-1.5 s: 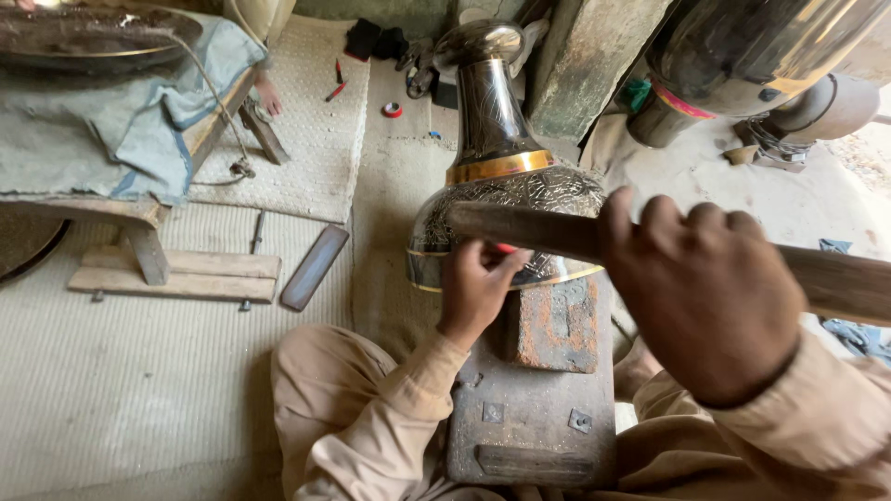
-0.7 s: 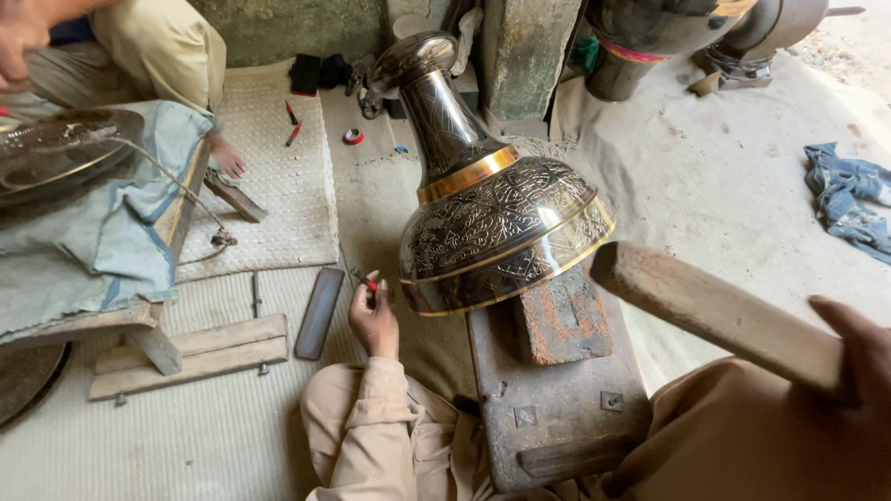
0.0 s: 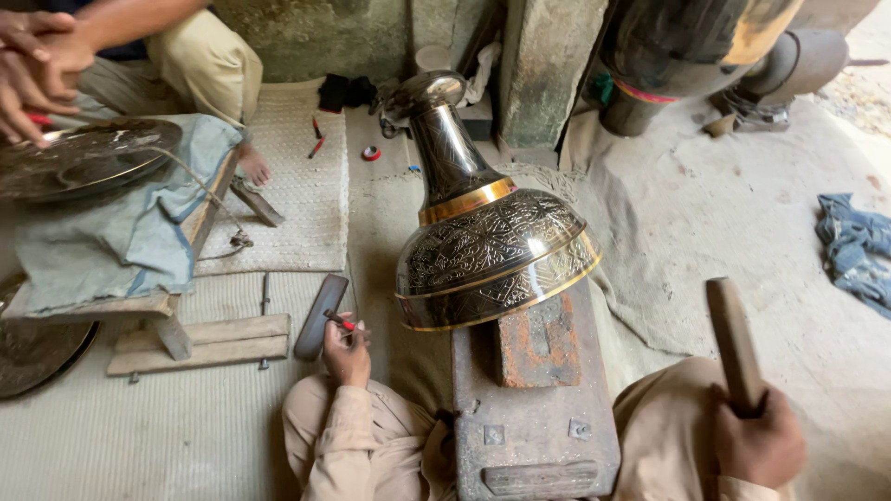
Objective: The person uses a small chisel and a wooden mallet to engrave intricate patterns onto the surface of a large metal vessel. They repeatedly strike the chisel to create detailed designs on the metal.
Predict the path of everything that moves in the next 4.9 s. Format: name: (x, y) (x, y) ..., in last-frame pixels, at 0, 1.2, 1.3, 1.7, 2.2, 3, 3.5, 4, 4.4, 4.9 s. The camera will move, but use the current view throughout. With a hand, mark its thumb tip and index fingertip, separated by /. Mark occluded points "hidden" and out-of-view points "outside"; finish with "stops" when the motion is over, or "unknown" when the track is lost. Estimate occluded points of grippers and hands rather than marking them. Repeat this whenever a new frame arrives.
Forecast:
red-handled metal chisel: (347, 324) (525, 249) (531, 250) (540, 265) (516, 243) (458, 260) (454, 259) (451, 267) (471, 249) (513, 242)
wooden stick mallet: (741, 369) (644, 306) (631, 299) (644, 296) (616, 252) (572, 216) (588, 218) (552, 221) (601, 209) (631, 212)
left hand: (362, 320)/(350, 310) (521, 278)/(537, 227) (528, 280)/(552, 232) (528, 287)/(562, 257) (513, 268)/(519, 235) (478, 266)/(464, 259) (476, 265)/(459, 259) (475, 266)/(456, 264) (488, 258)/(475, 251) (517, 270)/(520, 239)
right hand: (715, 388)/(745, 394) (633, 352)/(658, 302) (628, 349)/(650, 296) (643, 336)/(654, 292) (652, 274)/(641, 235) (570, 221)/(499, 194) (571, 223)/(500, 191) (542, 229)/(475, 195) (599, 213)/(538, 172) (664, 253)/(647, 216)

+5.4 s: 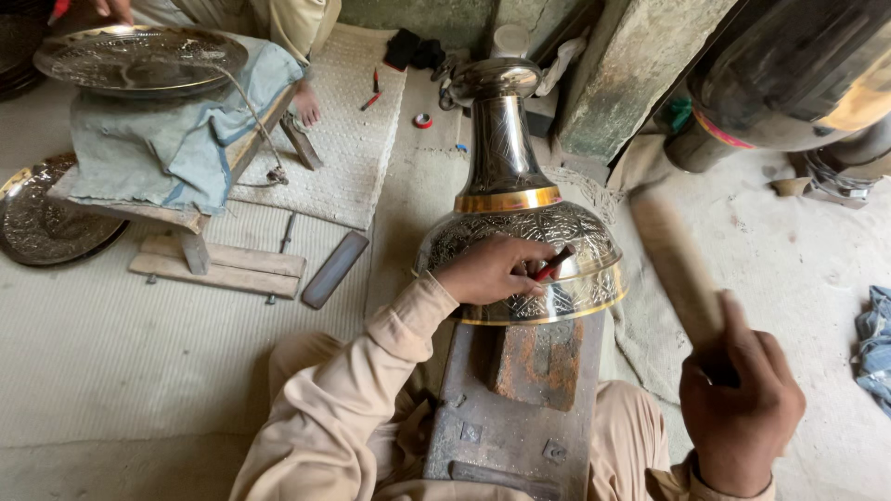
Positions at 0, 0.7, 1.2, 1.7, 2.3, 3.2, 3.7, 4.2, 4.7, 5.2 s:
red-handled metal chisel: (551, 266) (450, 267) (400, 267) (400, 260) (564, 287) (591, 333) (585, 327) (581, 325) (572, 317) (517, 288)
wooden stick mallet: (692, 299) (622, 205) (639, 227) (643, 226) (642, 360) (637, 398) (655, 406) (632, 386) (659, 382) (670, 371)
left hand: (542, 296)/(557, 268) (407, 266)/(415, 263) (410, 269)/(410, 253) (408, 262)/(403, 263) (556, 312)/(581, 278) (563, 341)/(592, 343) (559, 337)/(589, 339) (557, 337)/(598, 324) (550, 333)/(579, 322) (534, 301)/(521, 286)
right hand: (705, 348)/(712, 301) (610, 245)/(630, 244) (621, 253)/(629, 253) (624, 256)/(650, 246) (617, 409)/(648, 374) (619, 436)/(662, 406) (626, 435)/(679, 413) (624, 433)/(656, 397) (636, 422)/(679, 391) (642, 407)/(689, 366)

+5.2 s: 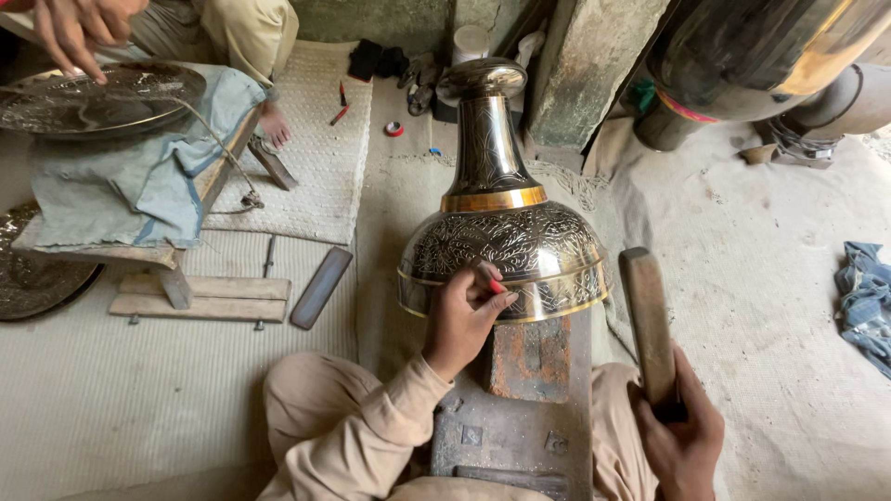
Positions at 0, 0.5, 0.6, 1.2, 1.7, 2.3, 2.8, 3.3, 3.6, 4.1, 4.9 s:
red-handled metal chisel: (496, 285) (483, 285) (488, 288) (490, 284) (535, 267) (575, 307) (566, 291) (506, 270) (483, 289) (559, 286) (560, 296)
wooden stick mallet: (653, 348) (575, 278) (586, 285) (622, 289) (668, 296) (679, 370) (657, 333) (636, 264) (573, 282) (636, 330) (636, 340)
left hand: (514, 296)/(499, 283) (508, 289)/(485, 283) (508, 292)/(489, 284) (513, 291)/(493, 279) (538, 294)/(543, 263) (549, 326)/(583, 314) (548, 313)/(574, 289) (521, 289)/(510, 276) (502, 295)/(489, 290) (540, 307)/(571, 277) (543, 315)/(564, 299)
right hand: (631, 386)/(670, 341) (605, 298)/(577, 252) (611, 305)/(551, 255) (627, 307)/(573, 246) (683, 316)/(671, 273) (657, 410)/(706, 378) (670, 381)/(687, 344) (660, 262)/(615, 225) (579, 298)/(527, 244) (635, 367)/(666, 327) (636, 389)/(659, 350)

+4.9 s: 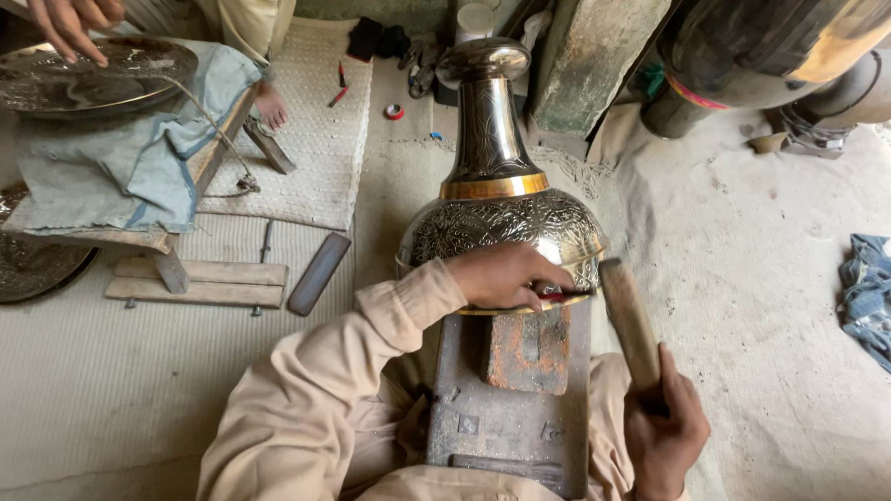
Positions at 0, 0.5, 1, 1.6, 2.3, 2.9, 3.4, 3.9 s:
red-handled metal chisel: (561, 296) (495, 277) (548, 281) (551, 284) (470, 296) (543, 285) (559, 302) (475, 277)
wooden stick mallet: (638, 341) (639, 283) (660, 314) (658, 327) (565, 286) (627, 329) (649, 355) (623, 257)
left hand: (543, 315)/(565, 299) (511, 290)/(498, 282) (538, 307)/(557, 280) (534, 314)/(556, 290) (492, 301)/(480, 296) (530, 305)/(551, 278) (537, 320)/(568, 305) (498, 290)/(481, 281)
right hand: (635, 390)/(661, 353) (658, 297)/(605, 254) (684, 356)/(692, 315) (665, 375)/(686, 338) (555, 281)/(504, 240) (632, 367)/(667, 320) (638, 397)/(671, 364) (649, 279)/(650, 232)

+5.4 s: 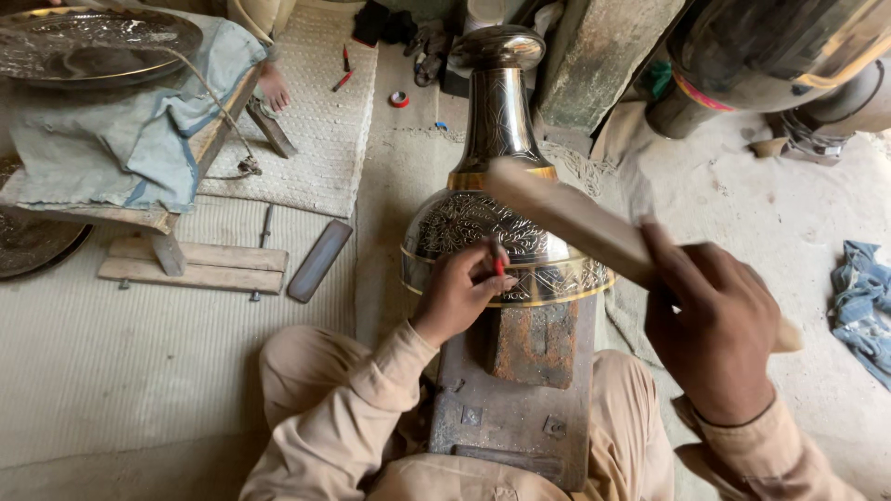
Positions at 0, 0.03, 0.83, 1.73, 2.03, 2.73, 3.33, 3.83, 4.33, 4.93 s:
red-handled metal chisel: (498, 262) (493, 262) (584, 292) (526, 259) (487, 272) (525, 250) (581, 294) (561, 265) (487, 263) (484, 269)
wooden stick mallet: (633, 253) (636, 263) (656, 355) (672, 372) (627, 290) (696, 292) (658, 357) (711, 307) (654, 260) (610, 272)
left hand: (516, 281)/(504, 273) (512, 281)/(498, 275) (562, 313)/(602, 287) (539, 278)/(541, 247) (512, 279)/(493, 268) (537, 271)/(531, 250) (556, 311)/(595, 302) (551, 285)/(573, 256) (511, 274)/(493, 266) (504, 279)/(493, 267)
right hand: (667, 279)/(640, 235) (663, 280)/(626, 231) (624, 398)/(673, 360) (640, 389)/(686, 360) (639, 306)/(638, 270) (698, 289)/(658, 252) (666, 403)/(694, 368) (677, 347)/(726, 313) (614, 257)/(569, 212) (601, 289)/(554, 233)

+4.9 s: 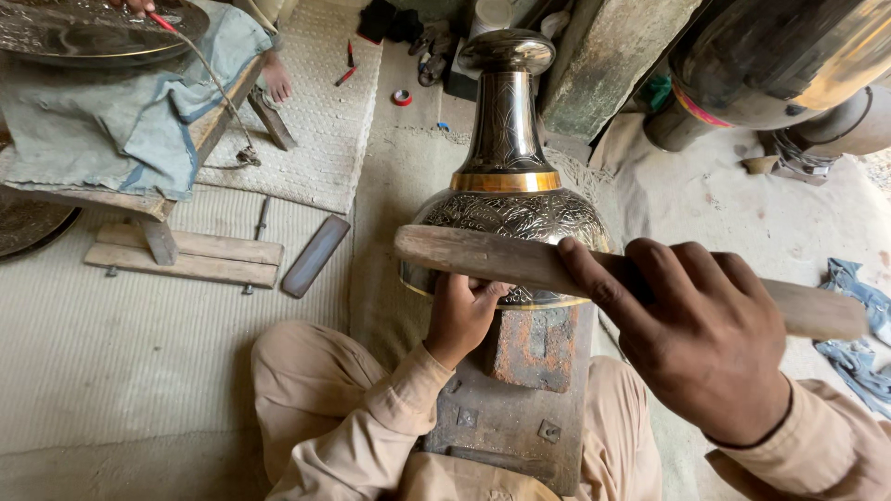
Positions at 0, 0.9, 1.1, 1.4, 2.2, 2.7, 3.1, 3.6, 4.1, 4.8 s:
red-handled metal chisel: (488, 272) (483, 281) (520, 272) (578, 260) (619, 315) (615, 313) (613, 312) (614, 308) (603, 289) (603, 295)
wooden stick mallet: (626, 280) (646, 289) (636, 324) (648, 361) (647, 392) (676, 395) (670, 391) (656, 373) (650, 364) (679, 354)
left hand: (508, 283)/(496, 271) (502, 283)/(489, 274) (497, 263)/(489, 256) (582, 290)/(589, 257) (587, 323)/(619, 322) (584, 323)/(617, 317) (581, 324)/(609, 318) (586, 324)/(610, 310) (581, 310)/(614, 288) (578, 316)/(617, 292)
right hand: (615, 296)/(574, 238) (599, 296)/(559, 241) (671, 356)/(663, 294) (613, 410)/(644, 377) (623, 430)/(677, 404) (623, 429)/(676, 399) (626, 424)/(680, 397) (638, 419)/(687, 388) (634, 422)/(672, 377) (670, 396)/(705, 365)

